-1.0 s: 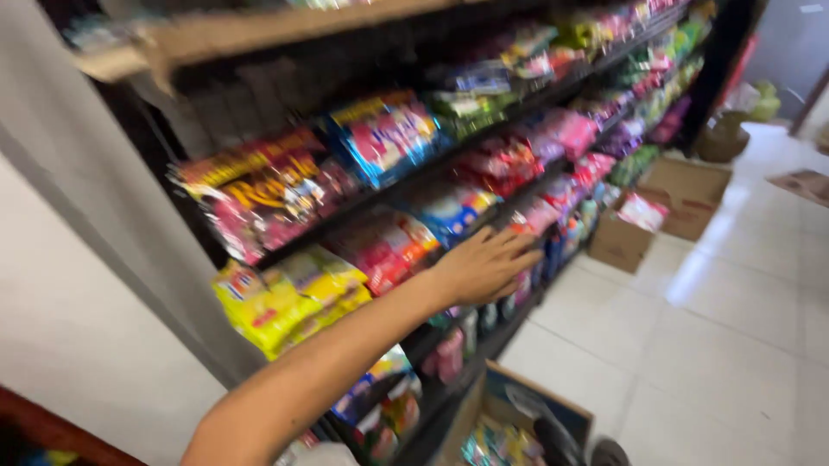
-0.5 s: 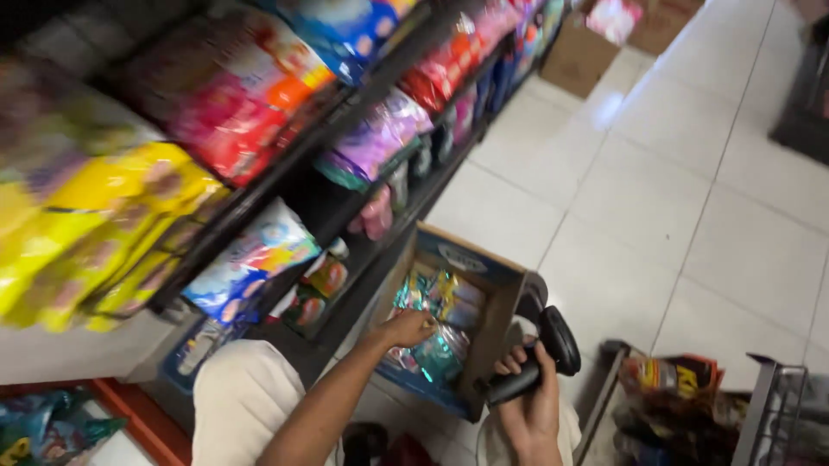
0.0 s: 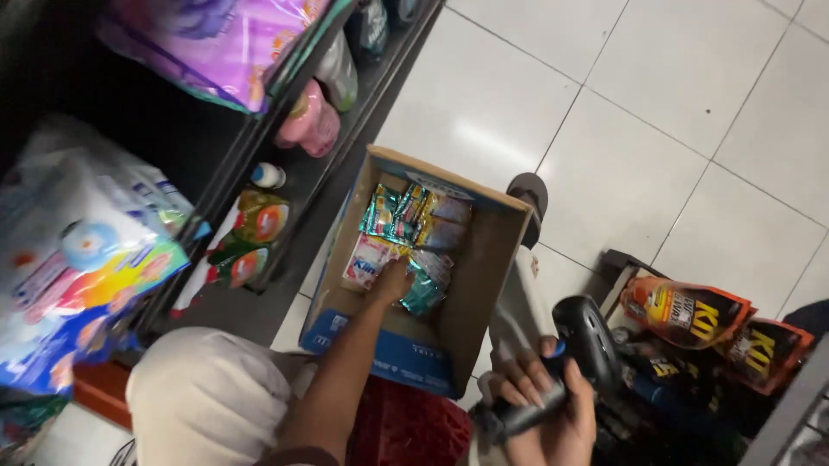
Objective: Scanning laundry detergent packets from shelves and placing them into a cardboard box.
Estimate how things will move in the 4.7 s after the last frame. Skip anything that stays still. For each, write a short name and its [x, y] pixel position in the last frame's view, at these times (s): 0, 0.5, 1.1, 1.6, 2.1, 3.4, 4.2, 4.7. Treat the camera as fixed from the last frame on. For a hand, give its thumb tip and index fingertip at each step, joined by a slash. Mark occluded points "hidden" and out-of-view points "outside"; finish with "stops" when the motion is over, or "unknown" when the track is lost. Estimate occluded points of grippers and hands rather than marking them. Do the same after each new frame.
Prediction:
black handheld barcode scanner: [571, 361] [558, 335] [539, 327] [452, 328] [412, 332] [275, 415] [276, 412] [368, 333]
yellow multicolored detergent sachet pack: [442, 219] [442, 219] [436, 208] [376, 210] [323, 204] [315, 220] [318, 214] [343, 223]
left hand: [414, 274]/[407, 260] [424, 231]/[418, 230] [420, 233]/[417, 227] [301, 244]/[302, 238] [164, 273]/[167, 265] [162, 281]/[169, 275] [171, 273]/[185, 264] [242, 255]/[250, 242]
right hand: [576, 366]/[551, 354] [557, 343]/[536, 330] [535, 331]/[518, 323] [431, 328]/[428, 324] [384, 353]/[392, 338] [281, 453]/[283, 405] [283, 453]/[284, 408] [343, 359]/[351, 348]

